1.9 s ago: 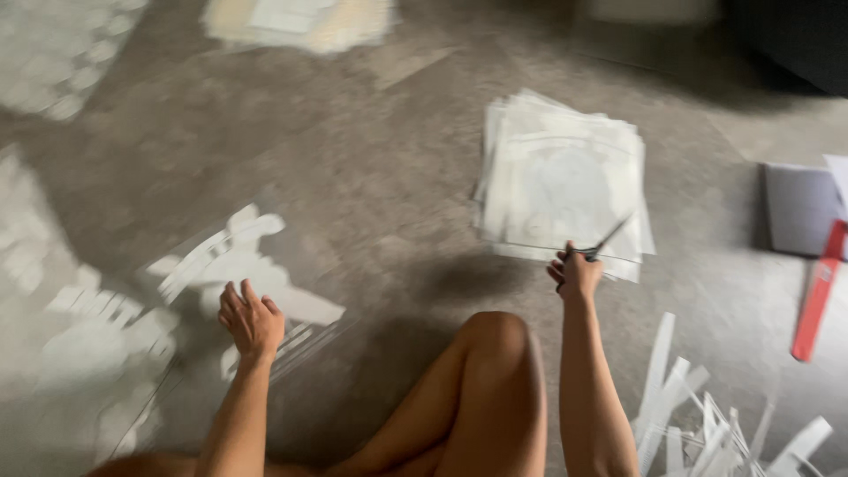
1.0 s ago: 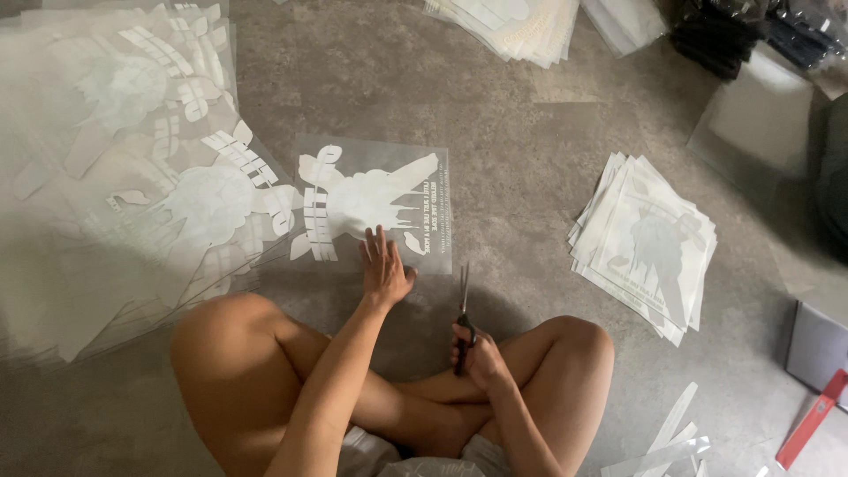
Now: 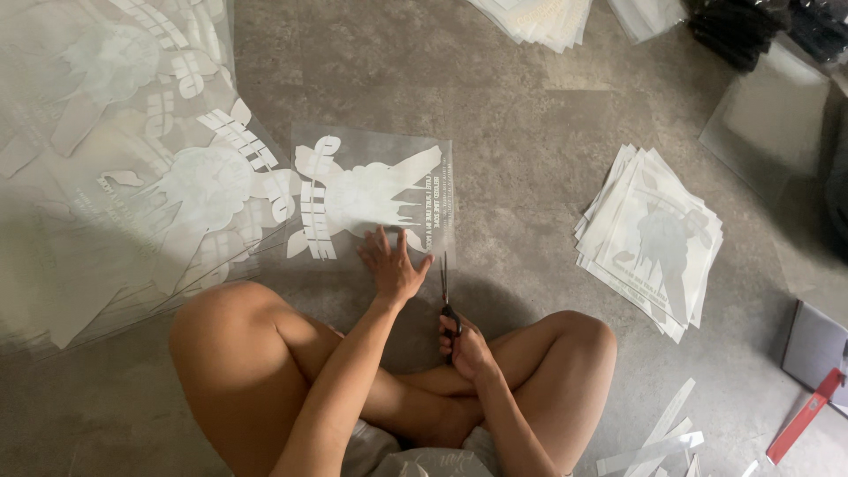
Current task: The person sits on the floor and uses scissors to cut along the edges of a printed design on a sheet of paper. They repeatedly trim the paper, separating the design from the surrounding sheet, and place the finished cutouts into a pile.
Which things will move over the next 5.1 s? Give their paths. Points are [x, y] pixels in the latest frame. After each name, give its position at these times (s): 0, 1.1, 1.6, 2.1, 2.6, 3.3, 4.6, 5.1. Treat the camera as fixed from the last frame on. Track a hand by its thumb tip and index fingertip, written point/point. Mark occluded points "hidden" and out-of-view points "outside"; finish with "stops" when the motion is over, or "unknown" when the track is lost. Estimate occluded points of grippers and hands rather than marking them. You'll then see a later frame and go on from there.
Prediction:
black-handled scissors: [447, 309] [442, 306] [439, 305] [441, 293] [446, 273] [447, 248] [444, 202] [446, 178]
right hand: [441, 317]/[440, 316] [434, 316]/[444, 304] [430, 317]/[441, 306] [433, 301]/[443, 292] [438, 283]/[447, 274] [437, 255]/[445, 249] [435, 206]/[439, 204] [438, 179]/[443, 182]

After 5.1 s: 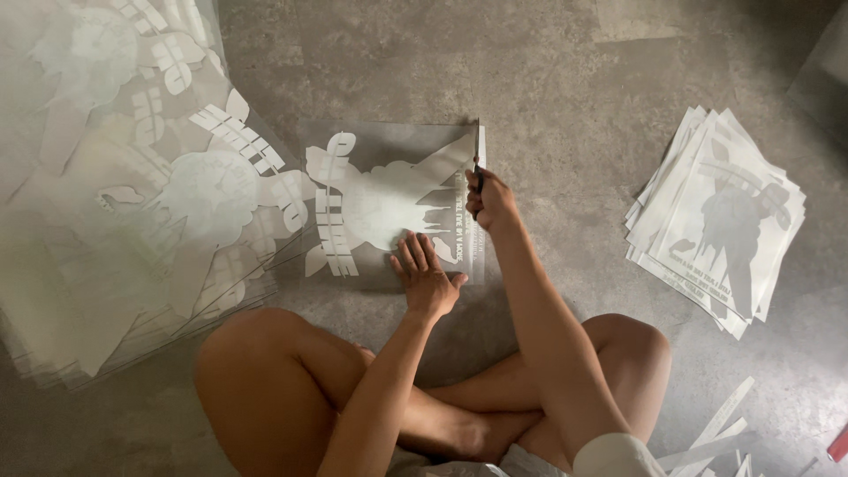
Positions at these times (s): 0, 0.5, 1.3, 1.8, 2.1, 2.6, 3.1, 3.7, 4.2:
black-handled scissors: [477, 170] [492, 206] [813, 432] outside [717, 361] [717, 358] [704, 354] [715, 302] [731, 317]
single-design transfer sheet: [391, 205] [401, 206] [655, 192] [826, 294] [724, 294] [715, 277] [689, 284] [705, 230] [724, 235]
left hand: [464, 277]/[423, 239] [464, 280]/[424, 237] [621, 238]/[640, 214] [723, 294]/[765, 307] [669, 320]/[699, 307] [616, 282]/[589, 266] [630, 294]/[623, 269] [431, 216]/[430, 198] [197, 289]/[173, 273]
right hand: [467, 171]/[473, 174] [491, 215]/[500, 186] [772, 442]/[814, 441] [759, 474]/[753, 467] [699, 344]/[697, 351] [704, 340]/[690, 353] [678, 342]/[687, 352] [703, 279]/[701, 288] [669, 302]/[693, 293]

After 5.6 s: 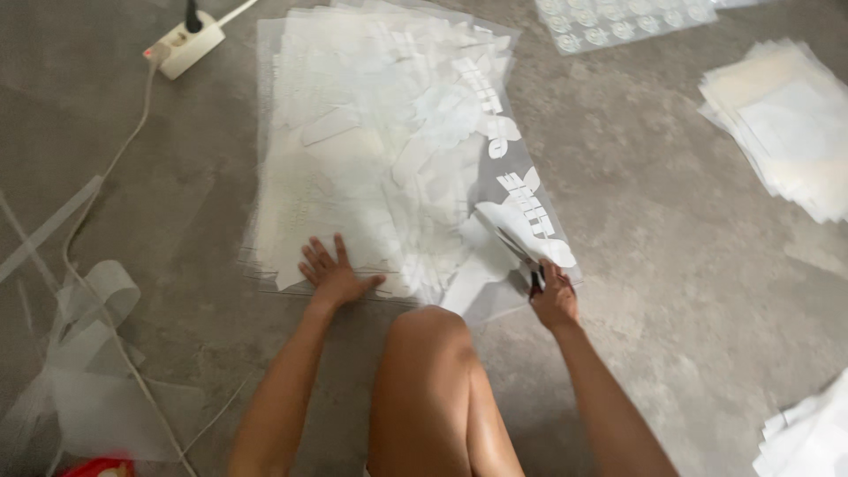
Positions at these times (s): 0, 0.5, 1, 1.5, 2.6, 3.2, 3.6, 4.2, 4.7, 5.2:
black-handled scissors: [527, 262] [616, 374] [693, 454] [671, 446] [641, 449] [642, 450] [643, 446] [646, 440] stops
large printed transfer sheet: [470, 199] [535, 243] [581, 297] [569, 267] [565, 268] [566, 266] stops
left hand: [385, 281]/[336, 236] [551, 347]/[550, 295] [644, 436]/[628, 369] [641, 362]/[621, 335] [653, 402]/[620, 337] [652, 409]/[619, 337] [644, 406]/[617, 336] [643, 408]/[618, 336] [650, 409]/[620, 336] [645, 403]/[616, 333]
right hand: [532, 286]/[541, 261] [610, 402]/[633, 376] [686, 455]/[674, 445] [669, 442]/[653, 449] [639, 450]/[629, 446] [637, 454]/[630, 448] [636, 453]/[630, 447] [636, 449]/[632, 443] [644, 449]/[641, 444] [643, 449]/[641, 442]

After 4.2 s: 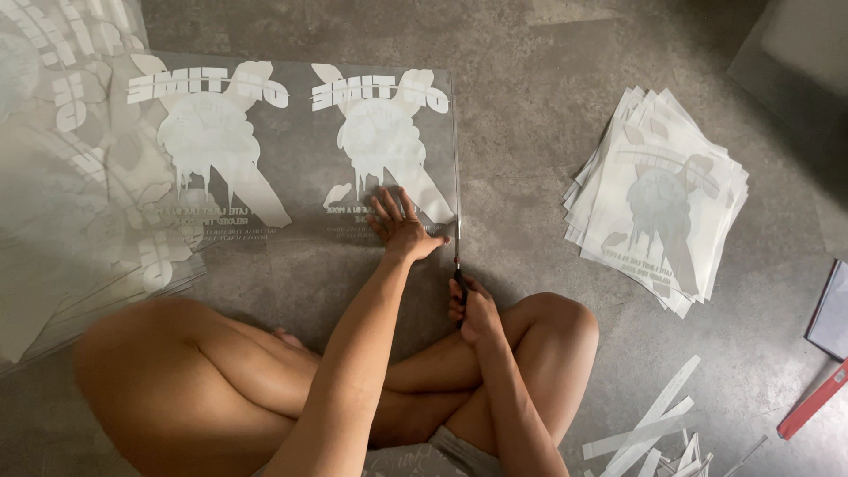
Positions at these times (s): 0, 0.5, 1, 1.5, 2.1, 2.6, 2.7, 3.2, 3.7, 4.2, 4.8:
black-handled scissors: [458, 268] [462, 264] [462, 264] [461, 259] [455, 240] [458, 202] [458, 195] [457, 171] [455, 152] [456, 124] [467, 157]
right hand: [450, 282]/[451, 278] [457, 277]/[458, 274] [454, 278]/[458, 272] [454, 270]/[458, 264] [446, 249]/[450, 243] [450, 213]/[456, 209] [451, 206]/[457, 202] [449, 178]/[454, 176] [448, 161]/[452, 160] [450, 133]/[450, 133] [472, 181]/[481, 163]

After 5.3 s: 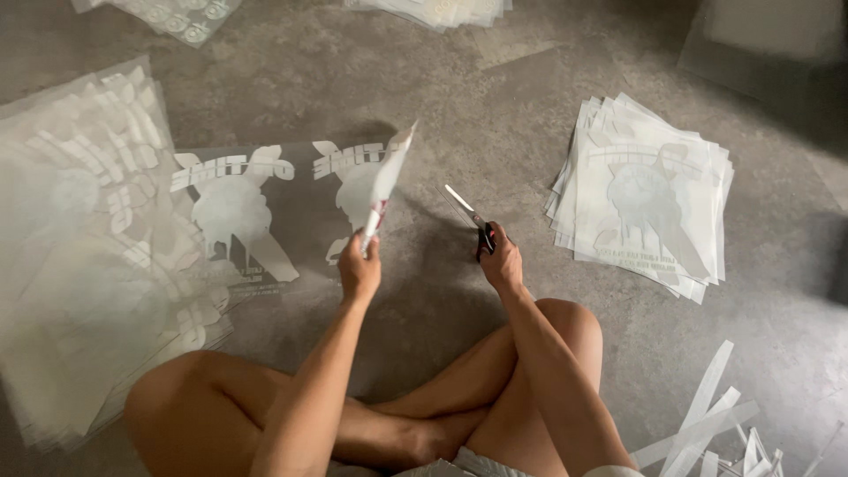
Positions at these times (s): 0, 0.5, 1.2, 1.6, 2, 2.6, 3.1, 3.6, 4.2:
black-handled scissors: [476, 220] [474, 229] [503, 226] [500, 230] [596, 218] [588, 263] [580, 316] [412, 354] [411, 341]
large printed transfer sheet: [292, 215] [279, 223] [299, 218] [301, 223] [298, 221] [402, 215] [369, 222] [353, 226] [346, 221]
thin clear film strip: hidden hidden [535, 277] [540, 252] [561, 217] hidden hidden hidden hidden
left hand: [377, 239]/[370, 232] [344, 248]/[337, 232] [388, 254]/[376, 235] [391, 269]/[383, 253] [386, 267]/[390, 238] [510, 249]/[495, 222] [382, 293]/[343, 259] [365, 288]/[342, 267] [388, 298]/[368, 270]
right hand: [481, 249]/[487, 226] [481, 250]/[485, 232] [492, 247]/[516, 240] [495, 249]/[514, 241] [583, 228]/[599, 216] unknown

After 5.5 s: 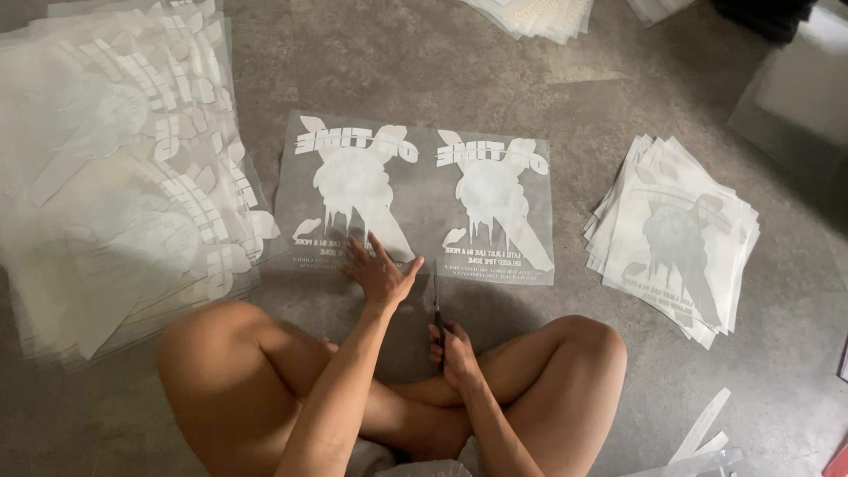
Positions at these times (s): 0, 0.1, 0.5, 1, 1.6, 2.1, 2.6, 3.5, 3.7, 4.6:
black-handled scissors: [439, 315] [438, 314] [437, 314] [438, 315] [440, 309] [440, 274] [437, 230] [433, 166] [437, 148] [550, 228]
large printed transfer sheet: [416, 199] [417, 197] [419, 195] [416, 197] [416, 195] [416, 195] [415, 195] [419, 190] [361, 186] [368, 183]
single-design transfer cutout: hidden hidden hidden hidden hidden hidden hidden hidden [498, 184] [496, 200]
left hand: [420, 260]/[369, 236] [423, 264]/[372, 237] [430, 263]/[375, 237] [427, 271]/[379, 241] [426, 271]/[379, 241] [430, 267]/[379, 240] [428, 269]/[379, 240] [430, 271]/[383, 239] [430, 272]/[383, 240] [467, 250]/[430, 233]
right hand: [431, 325]/[435, 323] [431, 324]/[434, 322] [430, 323]/[434, 320] [431, 321]/[435, 318] [432, 318]/[438, 313] [434, 282]/[438, 282] [431, 241]/[432, 240] [428, 172]/[429, 176] [431, 160]/[435, 161] [538, 254]/[555, 242]

